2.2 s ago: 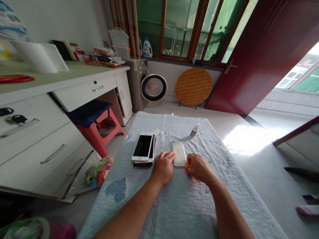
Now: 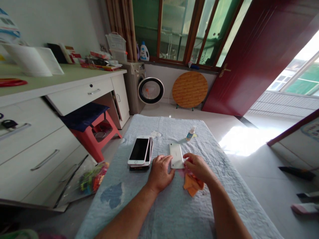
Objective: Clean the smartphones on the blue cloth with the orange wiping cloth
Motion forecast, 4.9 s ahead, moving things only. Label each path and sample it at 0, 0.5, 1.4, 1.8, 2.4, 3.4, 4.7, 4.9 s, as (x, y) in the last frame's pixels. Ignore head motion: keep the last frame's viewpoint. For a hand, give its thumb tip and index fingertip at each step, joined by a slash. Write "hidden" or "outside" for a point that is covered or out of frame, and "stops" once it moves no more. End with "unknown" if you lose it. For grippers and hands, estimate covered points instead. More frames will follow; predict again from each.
white smartphone: (176, 156) (177, 156) (177, 154) (176, 152) (176, 153) (179, 155) (208, 152) (209, 153)
right hand: (186, 163)/(182, 160) (183, 163)/(183, 165) (180, 159)/(183, 153) (177, 160)/(178, 151) (174, 162)/(176, 154) (177, 165)/(181, 151) (204, 157)/(212, 149) (207, 158)/(215, 150)

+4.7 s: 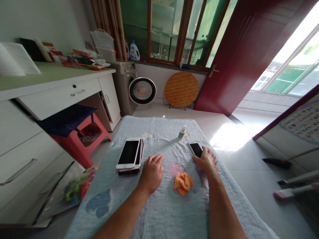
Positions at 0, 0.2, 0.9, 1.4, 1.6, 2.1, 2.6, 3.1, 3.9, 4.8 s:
white smartphone with round home button: (129, 153) (129, 153) (129, 153) (129, 153) (129, 153) (131, 151) (130, 150) (148, 149) (165, 162) (165, 161)
orange wiping cloth: (183, 183) (183, 183) (183, 183) (183, 183) (183, 183) (183, 183) (183, 183) (183, 183) (183, 183) (176, 163)
left hand: (161, 167)/(165, 157) (160, 167)/(165, 157) (160, 167)/(165, 157) (161, 167)/(167, 157) (159, 165)/(167, 155) (136, 151)/(125, 140) (133, 153)/(122, 141) (144, 150)/(144, 137) (162, 166)/(163, 154) (173, 171)/(170, 158)
right hand: (195, 155)/(203, 147) (197, 156)/(205, 147) (197, 155)/(206, 147) (189, 151)/(196, 141) (180, 154)/(180, 145) (177, 157)/(175, 153) (177, 157)/(175, 152) (177, 157)/(175, 152) (180, 171)/(180, 167) (176, 153)/(174, 153)

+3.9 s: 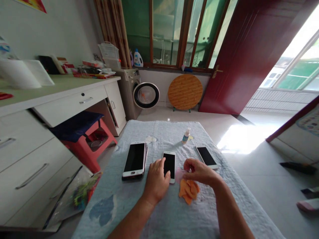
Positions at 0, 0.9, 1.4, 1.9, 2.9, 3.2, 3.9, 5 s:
orange wiping cloth: (189, 189) (181, 169) (180, 175) (178, 174) (176, 162) (173, 165) (177, 158) (182, 171)
left hand: (167, 172)/(167, 158) (178, 176)/(175, 163) (175, 176)/(179, 176) (175, 172)/(174, 167) (171, 178)/(166, 161) (173, 178)/(166, 161) (171, 179)/(169, 164) (168, 176)/(170, 163)
right hand: (185, 177)/(186, 172) (180, 158)/(178, 157) (180, 167)/(176, 155) unknown

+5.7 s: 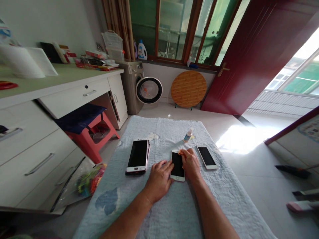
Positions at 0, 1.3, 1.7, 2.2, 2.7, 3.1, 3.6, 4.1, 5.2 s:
orange wiping cloth: (181, 153) (176, 157) (173, 165) (170, 151) (172, 167) (175, 176) (178, 173) (167, 153) (166, 149)
left hand: (172, 178)/(175, 165) (176, 177)/(175, 165) (176, 178)/(174, 166) (175, 178)/(175, 169) (174, 175)/(172, 168) (174, 176)/(173, 164) (173, 176)/(174, 172) (173, 177)/(172, 177) (172, 175)/(174, 175)
right hand: (183, 154)/(179, 152) (177, 157)/(174, 157) (175, 165)/(172, 169) (172, 150)/(169, 151) (173, 167)/(169, 168) (177, 176)/(173, 179) (179, 171)/(175, 173) (169, 152)/(167, 154) (169, 149)/(167, 151)

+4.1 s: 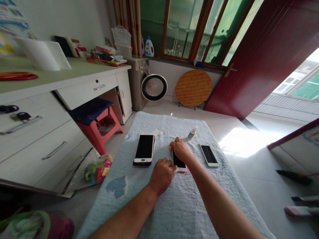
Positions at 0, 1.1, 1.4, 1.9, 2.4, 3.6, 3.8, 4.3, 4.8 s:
orange wiping cloth: (171, 148) (171, 145) (175, 143) (186, 153) (187, 168) (182, 172) (181, 173) (178, 172) (189, 179)
left hand: (176, 170)/(175, 171) (176, 169)/(177, 169) (176, 170)/(177, 170) (178, 170)/(178, 170) (177, 170)/(178, 169) (175, 168)/(179, 165) stops
right hand: (173, 147)/(171, 149) (173, 145)/(171, 146) (177, 143)/(175, 144) (186, 148)/(184, 150) (187, 165)/(185, 169) (177, 171)/(175, 173) (184, 172)/(182, 173) (179, 171)/(178, 173) (190, 171)/(190, 172)

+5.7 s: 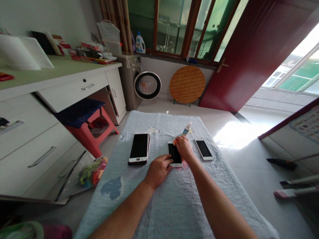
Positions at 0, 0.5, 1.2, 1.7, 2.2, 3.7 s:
orange wiping cloth: (177, 141) (177, 161) (169, 145) (167, 146) (177, 143) (184, 169)
right hand: (177, 142)/(175, 143) (178, 161)/(174, 161) (172, 145)/(169, 145) (169, 144)/(167, 145) (178, 141)/(175, 141) (186, 167)/(185, 168)

